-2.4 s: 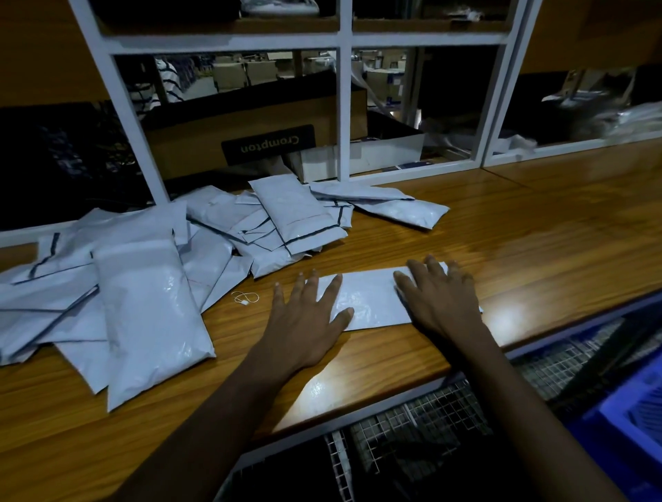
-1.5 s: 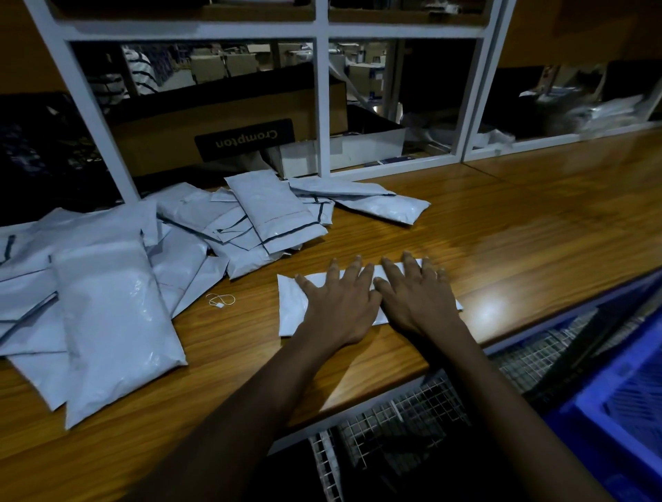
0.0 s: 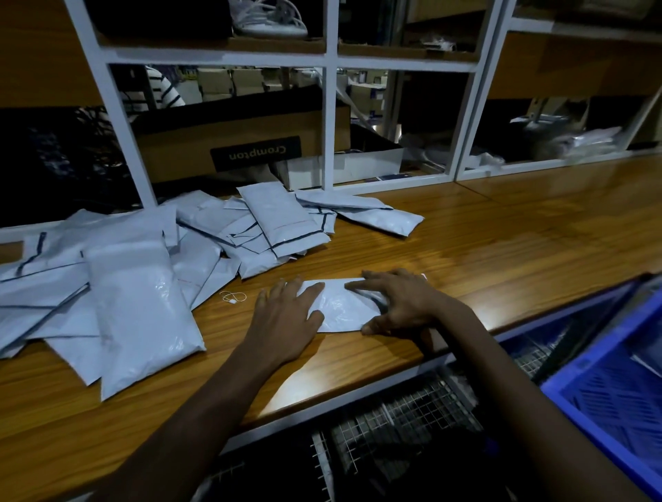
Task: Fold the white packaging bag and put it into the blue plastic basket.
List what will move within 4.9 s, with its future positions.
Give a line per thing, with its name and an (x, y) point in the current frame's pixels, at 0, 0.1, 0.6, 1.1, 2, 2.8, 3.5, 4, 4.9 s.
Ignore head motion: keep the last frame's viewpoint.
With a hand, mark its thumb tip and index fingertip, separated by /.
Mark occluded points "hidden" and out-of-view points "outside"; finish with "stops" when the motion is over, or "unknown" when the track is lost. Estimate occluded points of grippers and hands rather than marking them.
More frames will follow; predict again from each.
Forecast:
white packaging bag: (352, 304) (355, 305) (428, 259) outside outside outside (605, 328) stops
white packaging bag: (280, 217) (280, 217) (280, 217) (280, 217) (280, 217) (280, 217) (280, 217) (279, 218) (339, 248)
left hand: (317, 306)/(321, 277) (318, 307)/(322, 277) (374, 286)/(375, 259) (587, 306)/(573, 286) (618, 315)/(616, 312) (621, 311)/(613, 305) (371, 247)/(368, 244) (322, 242)/(307, 223) (340, 278)/(341, 279)
right hand: (360, 332)/(345, 281) (361, 331)/(346, 277) (401, 290)/(406, 233) (656, 322)/outside outside outside (416, 247)/(423, 220) (347, 258)/(355, 252) (373, 247)/(373, 241)

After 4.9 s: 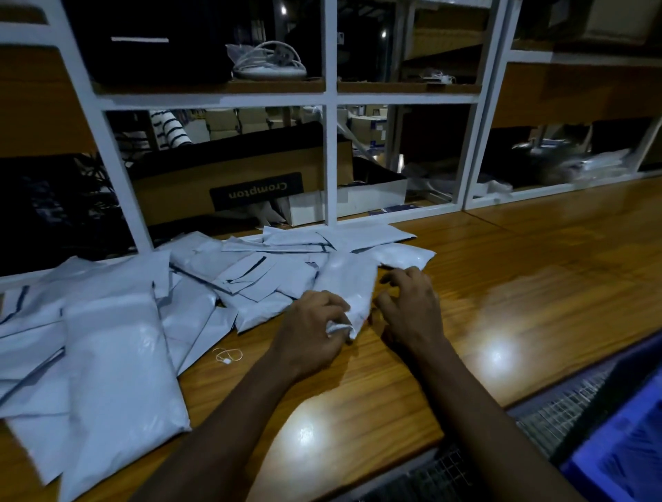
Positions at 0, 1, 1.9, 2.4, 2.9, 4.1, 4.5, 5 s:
white packaging bag: (345, 290) (384, 341) (379, 346) (375, 346) (376, 342) stops
left hand: (347, 330)/(349, 331) (363, 328)/(356, 314) (379, 340)/(379, 308) (383, 341)/(375, 303) (379, 337)/(375, 305) (359, 336)/(349, 310) (352, 330)/(350, 307) (355, 329)/(356, 308)
right hand: (383, 292)/(383, 284) (375, 330)/(386, 339) (384, 341)/(378, 319) (386, 342)/(382, 320) (385, 336)/(380, 312) (366, 340)/(357, 308) (362, 333)/(357, 306) (385, 331)/(385, 309)

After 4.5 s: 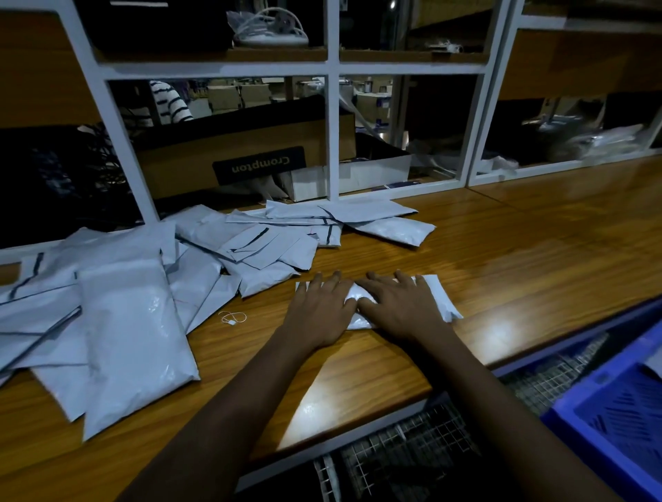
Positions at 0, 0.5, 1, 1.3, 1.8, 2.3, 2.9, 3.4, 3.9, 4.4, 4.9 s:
white packaging bag: (374, 303) (375, 308) (374, 303) (373, 306) (370, 309) (370, 311) (366, 311) (366, 317) stops
left hand: (351, 296)/(349, 275) (354, 294)/(355, 276) (377, 285)/(378, 265) (379, 289)/(382, 269) (367, 295)/(361, 274) (344, 304)/(342, 281) (353, 303)/(355, 280) (351, 321)/(350, 287) (350, 321)/(337, 282) (356, 333)/(343, 286) (354, 309)/(347, 280)
right hand: (359, 296)/(356, 274) (382, 295)/(384, 278) (387, 280)/(391, 268) (386, 285)/(392, 271) (386, 293)/(393, 274) (352, 305)/(348, 282) (355, 309)/(356, 287) (351, 328)/(372, 279) (365, 303)/(383, 277) (352, 319)/(374, 282) (366, 308)/(368, 283)

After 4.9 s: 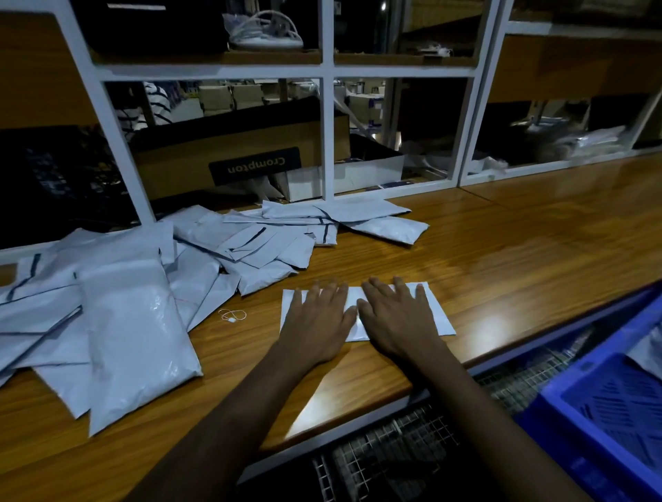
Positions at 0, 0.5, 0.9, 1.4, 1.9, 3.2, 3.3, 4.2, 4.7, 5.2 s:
white packaging bag: (364, 314) (364, 314) (365, 313) (357, 314) (367, 317) outside outside outside outside hidden
left hand: (351, 306)/(345, 279) (377, 302)/(367, 277) (370, 297)/(363, 275) (341, 317)/(332, 284) (342, 307)/(335, 286) (564, 298)/(561, 283) (565, 297)/(561, 283) (553, 280)/(555, 276) (401, 266)/(401, 271) (318, 281)/(316, 267)
right hand: (363, 304)/(365, 281) (383, 297)/(387, 287) (383, 297)/(388, 286) (352, 333)/(352, 288) (357, 339)/(349, 287) outside outside outside (462, 254)/(461, 242) (363, 265)/(370, 260)

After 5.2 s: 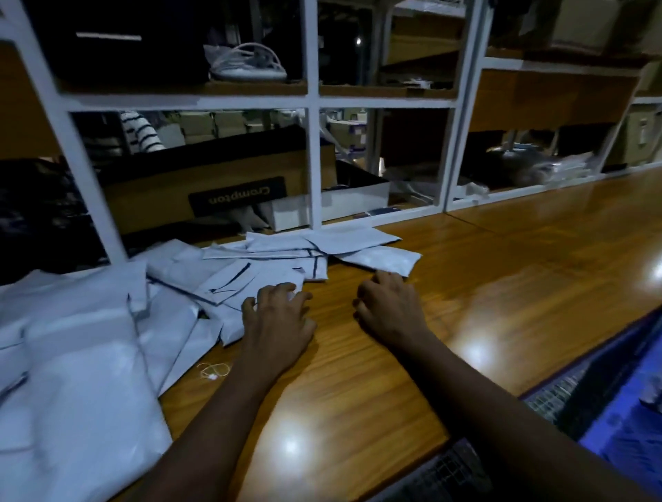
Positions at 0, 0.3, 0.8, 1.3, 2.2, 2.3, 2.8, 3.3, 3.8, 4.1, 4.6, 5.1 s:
white packaging bag: (380, 259) (379, 257) (380, 289) (361, 329) (359, 353) (358, 353) (362, 345) (361, 347) (368, 344) stops
left hand: (309, 324)/(306, 306) (316, 324)/(316, 301) (324, 324)/(322, 292) (356, 338)/(351, 305) (364, 335)/(365, 311) (377, 330)/(370, 308) (371, 338)/(368, 309) (370, 331)/(360, 308) (358, 336)/(352, 306) (361, 337)/(356, 306) (338, 347)/(331, 314) (340, 341)/(334, 311)
right hand: (357, 302)/(363, 295) (359, 271)/(363, 261) (377, 293)/(388, 291) (373, 310)/(368, 300) (376, 332)/(374, 313) (384, 336)/(379, 315) (379, 329)/(371, 312) (380, 322)/(381, 321) (371, 334)/(357, 317) (371, 333)/(360, 312) (345, 343)/(333, 320) (379, 323)/(376, 310)

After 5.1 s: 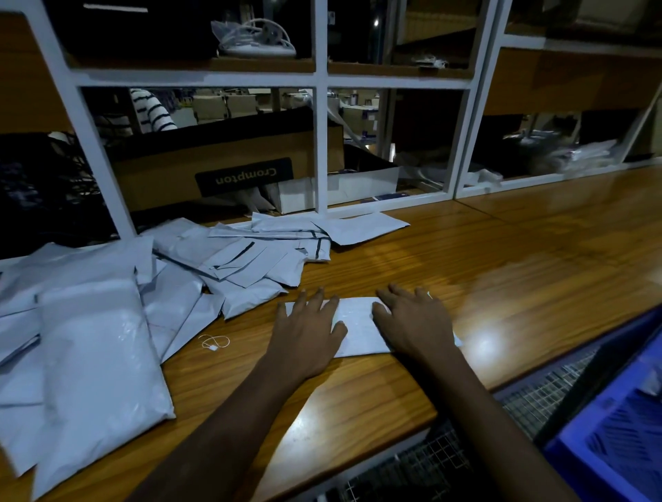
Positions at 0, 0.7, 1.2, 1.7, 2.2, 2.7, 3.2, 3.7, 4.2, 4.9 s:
white packaging bag: (367, 326) (365, 326) (365, 324) (366, 326) (368, 327) (370, 333) (370, 327) (369, 333) (443, 310) outside
left hand: (339, 319)/(335, 291) (385, 316)/(384, 288) (362, 315)/(354, 289) (339, 322)/(336, 295) (338, 327)/(333, 295) (379, 334)/(376, 301) (363, 320)/(360, 291) (344, 326)/(340, 304) (419, 304)/(417, 284) outside/(659, 338)
right hand: (378, 304)/(377, 292) (394, 309)/(400, 308) (371, 317)/(369, 309) (355, 319)/(352, 314) (349, 328)/(335, 300) (389, 334)/(397, 336) (384, 306)/(389, 311) (371, 360)/(364, 308) (425, 333)/(429, 279) outside

